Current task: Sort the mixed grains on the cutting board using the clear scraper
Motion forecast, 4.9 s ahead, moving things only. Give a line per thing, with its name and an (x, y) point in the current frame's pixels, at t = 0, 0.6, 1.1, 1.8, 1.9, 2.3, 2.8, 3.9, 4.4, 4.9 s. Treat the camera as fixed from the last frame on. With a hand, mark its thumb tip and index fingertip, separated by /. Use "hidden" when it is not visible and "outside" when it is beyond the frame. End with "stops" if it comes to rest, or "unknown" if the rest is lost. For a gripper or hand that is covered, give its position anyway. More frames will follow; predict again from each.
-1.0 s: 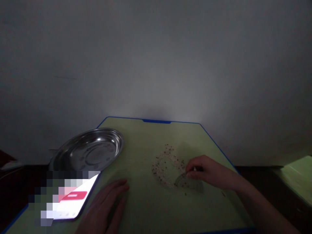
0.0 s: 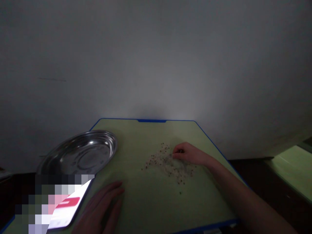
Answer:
clear semicircular plastic scraper: (175, 164) (198, 186) (198, 191) (183, 217) (181, 219) (183, 220) (185, 171) (183, 190) (163, 216) (163, 193)
right hand: (174, 156)/(176, 159) (192, 177)/(196, 183) (193, 181)/(196, 189) (180, 202)/(180, 206) (178, 206)/(178, 210) (182, 204)/(182, 211) (185, 163)/(189, 169) (180, 178)/(184, 187) (163, 204)/(163, 210) (163, 180)/(164, 188)

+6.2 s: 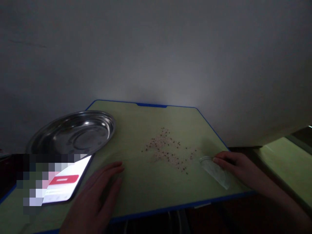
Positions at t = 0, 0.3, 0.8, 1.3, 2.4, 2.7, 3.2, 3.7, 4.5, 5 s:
clear semicircular plastic scraper: (214, 172) (203, 172) (179, 168) (199, 193) (204, 195) (200, 189) (194, 183) (182, 196) (186, 180) (178, 185)
right hand: (213, 158)/(215, 166) (202, 160)/(203, 168) (181, 159)/(182, 166) (194, 176)/(198, 187) (200, 182)/(203, 193) (197, 177)/(199, 186) (191, 173)/(193, 181) (177, 184)/(177, 192) (184, 169)/(184, 177) (178, 172)/(178, 180)

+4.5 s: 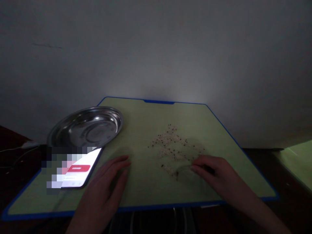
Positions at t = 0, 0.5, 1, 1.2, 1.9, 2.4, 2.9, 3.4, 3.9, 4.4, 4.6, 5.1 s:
clear semicircular plastic scraper: (193, 177) (184, 182) (188, 192) (191, 186) (186, 195) (187, 196) (193, 192) (185, 190) (185, 197) (185, 189) (183, 191) (187, 193)
right hand: (191, 166)/(190, 174) (183, 168)/(184, 177) (188, 179)/(188, 188) (190, 172)/(190, 181) (185, 181)/(186, 190) (185, 183)/(185, 193) (192, 181)/(190, 188) (184, 177)/(183, 184) (187, 183)/(185, 192) (184, 176)/(183, 183) (183, 179)/(182, 186) (186, 182)/(185, 190)

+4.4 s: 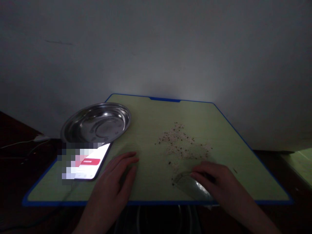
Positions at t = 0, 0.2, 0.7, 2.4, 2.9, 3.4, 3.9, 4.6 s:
clear semicircular plastic scraper: (192, 186) (190, 188) (194, 190) (176, 177) (194, 140) (192, 125) (176, 136) (186, 153)
pile of mixed grains: (178, 144) (178, 144) (178, 144) (178, 144) (173, 138) (176, 138) (172, 143) (175, 157)
right hand: (192, 174)/(191, 180) (191, 176)/(190, 184) (194, 179)/(193, 187) (178, 167)/(176, 172) (196, 133)/(195, 137) (189, 119)/(189, 116) (173, 129)/(173, 129) (187, 144)/(186, 150)

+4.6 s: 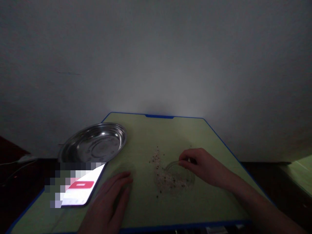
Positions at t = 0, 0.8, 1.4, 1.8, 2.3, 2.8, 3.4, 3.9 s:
clear semicircular plastic scraper: (179, 172) (177, 194) (179, 192) (180, 197) (167, 199) (164, 213) (169, 215) (165, 213)
pile of mixed grains: (169, 176) (164, 171) stops
right hand: (180, 161)/(180, 168) (175, 182)/(175, 189) (179, 180)/(178, 186) (177, 185)/(177, 192) (164, 185)/(162, 191) (161, 199)/(164, 206) (165, 202)/(168, 209) (164, 201)/(166, 208)

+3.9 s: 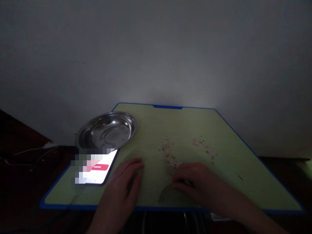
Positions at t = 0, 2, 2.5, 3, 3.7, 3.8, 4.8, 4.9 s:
clear semicircular plastic scraper: (176, 196) (189, 135) (188, 137) (179, 130) (153, 148) (153, 149) (178, 164) (185, 163)
pile of mixed grains: (175, 156) (175, 156) (175, 156) (175, 156) (169, 150) (169, 150) (183, 159) (182, 156)
right hand: (175, 185)/(176, 191) (192, 130)/(188, 130) (192, 132)/(188, 129) (178, 128)/(179, 124) (152, 141)/(148, 142) (151, 143)/(148, 144) (175, 155)/(174, 159) (183, 156)/(184, 161)

